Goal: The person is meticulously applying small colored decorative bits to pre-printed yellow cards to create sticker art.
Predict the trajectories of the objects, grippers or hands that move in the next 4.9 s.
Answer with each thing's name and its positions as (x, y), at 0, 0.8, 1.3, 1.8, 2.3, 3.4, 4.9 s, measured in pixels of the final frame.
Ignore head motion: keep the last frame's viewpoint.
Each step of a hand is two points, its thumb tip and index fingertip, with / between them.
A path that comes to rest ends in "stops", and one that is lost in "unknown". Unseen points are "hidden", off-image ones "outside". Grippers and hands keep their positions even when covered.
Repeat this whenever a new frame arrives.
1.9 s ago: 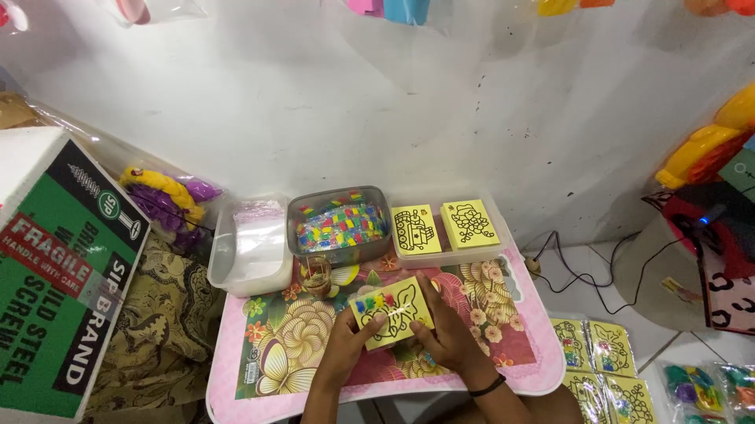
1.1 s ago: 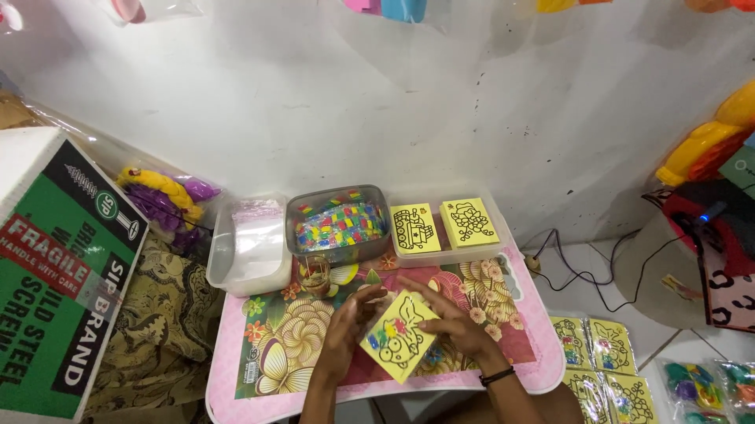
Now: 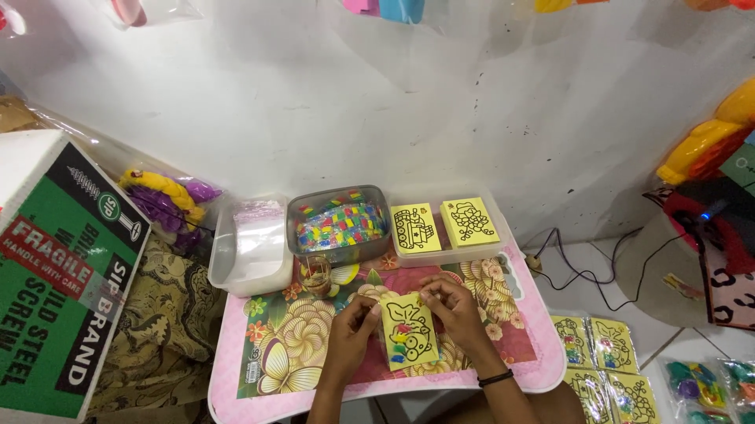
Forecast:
yellow fish card in clear sleeve with colored bits: (408, 331) (406, 331) (406, 334) (403, 331) (402, 331) (401, 316) (401, 308)

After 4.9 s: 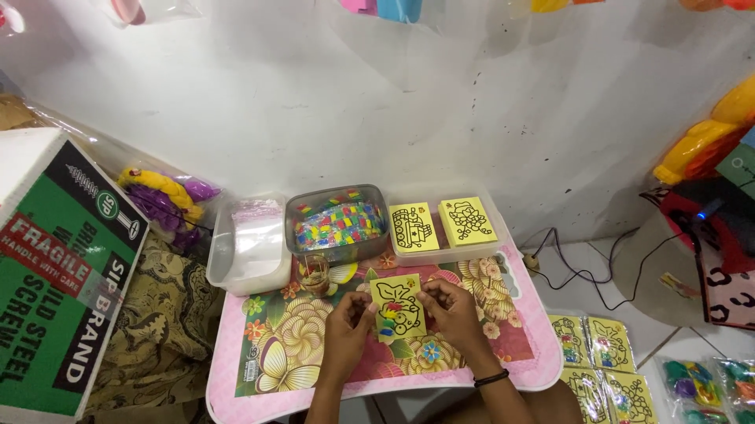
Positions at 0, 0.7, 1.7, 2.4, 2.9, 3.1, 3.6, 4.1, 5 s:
yellow fish card in clear sleeve with colored bits: (399, 307) (399, 308) (401, 306) (401, 306) (404, 304) (404, 304) (410, 303) (526, 302) outside
left hand: (374, 304)/(374, 304) (372, 302)/(373, 306) (373, 304)/(374, 306) (371, 303)/(373, 307) (373, 304)/(373, 289) (375, 306)/(377, 305) (369, 302)/(373, 306) (373, 310)/(374, 307) (368, 313)/(364, 312)
right hand: (417, 295)/(417, 296) (417, 299)/(419, 295) (420, 295)/(423, 298) (421, 295)/(422, 296) (423, 293)/(426, 295) (422, 293)/(424, 294) (428, 291)/(430, 289) (548, 299)/(550, 300) outside

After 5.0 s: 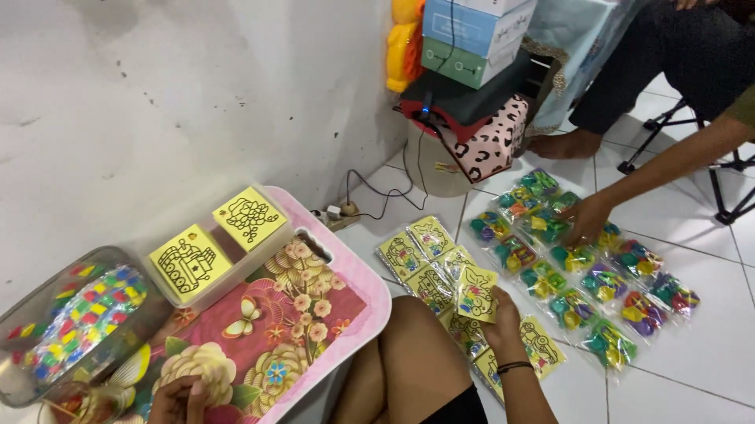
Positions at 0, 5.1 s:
yellow fish card in clear sleeve with colored bits: (477, 293) (405, 252)
left hand: (200, 381)/(198, 380) (215, 376)/(217, 377)
right hand: (493, 290)/(492, 286) (397, 253)/(400, 240)

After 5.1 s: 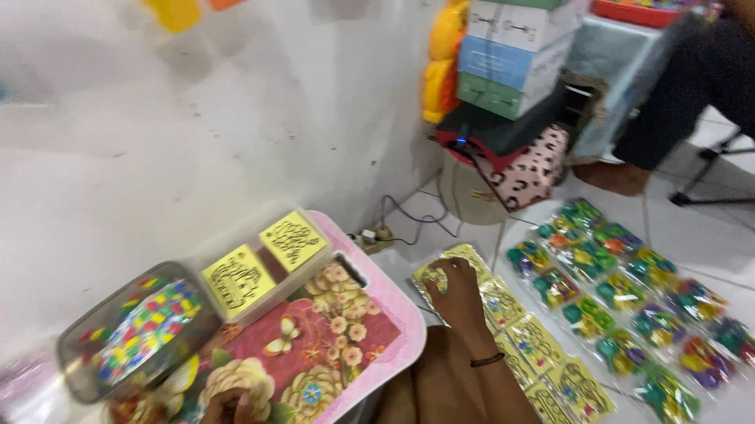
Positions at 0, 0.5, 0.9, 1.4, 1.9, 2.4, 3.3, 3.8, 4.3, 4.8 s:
yellow fish card in clear sleeve with colored bits: (435, 280) (414, 306) stops
clear plastic sleeve: hidden hidden hidden hidden hidden (31, 417) (243, 376) (246, 380) (264, 374) (260, 371)
left hand: (247, 393)/(248, 393) (236, 404)/(234, 390) (223, 403)/(226, 393) (46, 415)/(36, 409) outside outside (212, 407)/(216, 395) (224, 398)/(213, 369) (238, 392)/(242, 387) (227, 394)/(234, 408)
right hand: (428, 281)/(431, 268) (259, 408)/(226, 379) (249, 402)/(236, 370) (262, 395)/(260, 356) (268, 382)/(267, 359) (269, 382)/(264, 355) (300, 320)/(278, 330) (280, 351)/(279, 349) (284, 339)/(284, 341) (285, 338)/(284, 341)

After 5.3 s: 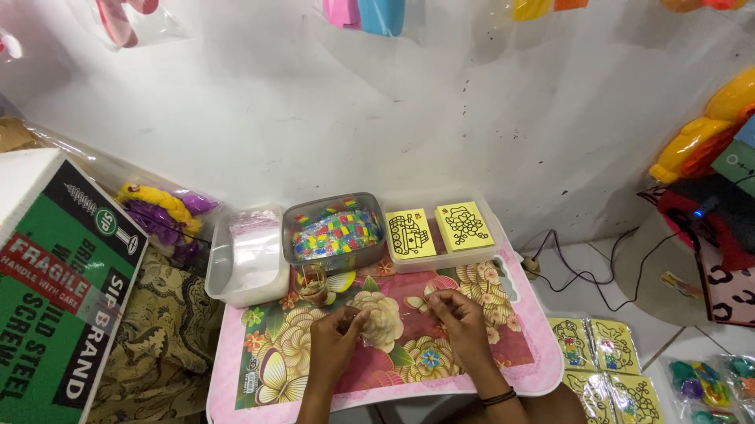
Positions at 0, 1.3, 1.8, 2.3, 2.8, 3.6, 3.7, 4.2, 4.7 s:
left hand: (368, 312)/(367, 324) (369, 313)/(366, 325) (369, 315)/(364, 330) (368, 318)/(367, 324) (374, 322)/(373, 326) (368, 315)/(365, 323) (368, 315)/(361, 327) (367, 313)/(360, 333) (359, 310)/(356, 339)
right hand: (432, 300)/(426, 304) (429, 311)/(410, 312) (424, 317)/(412, 303) (435, 305)/(413, 295) (435, 306)/(414, 297) (438, 300)/(421, 290) (438, 300)/(422, 288) (440, 300)/(424, 286) (430, 307)/(423, 283)

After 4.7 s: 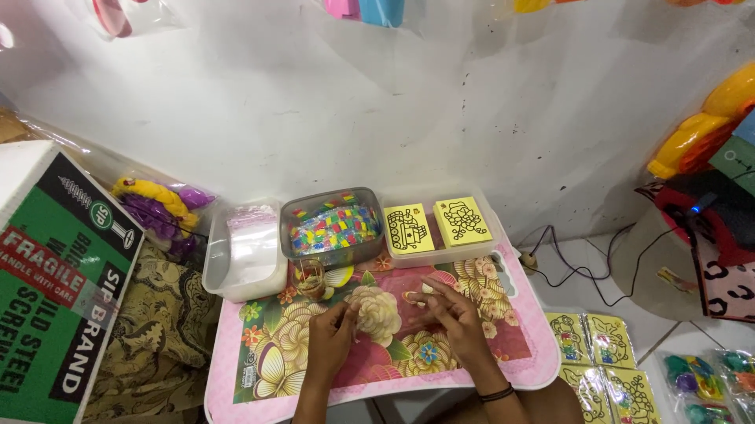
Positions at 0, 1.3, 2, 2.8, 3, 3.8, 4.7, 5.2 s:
clear plastic sleeve: (389, 310) (381, 297) (372, 291) (373, 290) (374, 289) (375, 292) (389, 290) (390, 290)
yellow card with flower bouquet drawing: (462, 219) (462, 219) (462, 219) (465, 214) (462, 220) (457, 282) (464, 275) (452, 280)
left hand: (357, 304)/(354, 333) (351, 303)/(354, 314) (343, 300)/(348, 305) (345, 296)/(350, 314) (341, 298)/(349, 311) (347, 302)/(350, 317) (355, 304)/(354, 321) (356, 305)/(357, 318)
right hand: (428, 301)/(421, 278) (463, 287)/(465, 274) (455, 234)/(455, 234) (448, 225)/(448, 224) (456, 217)/(445, 209) (461, 288)/(488, 261) (468, 292)/(483, 286) (466, 293)/(483, 280)

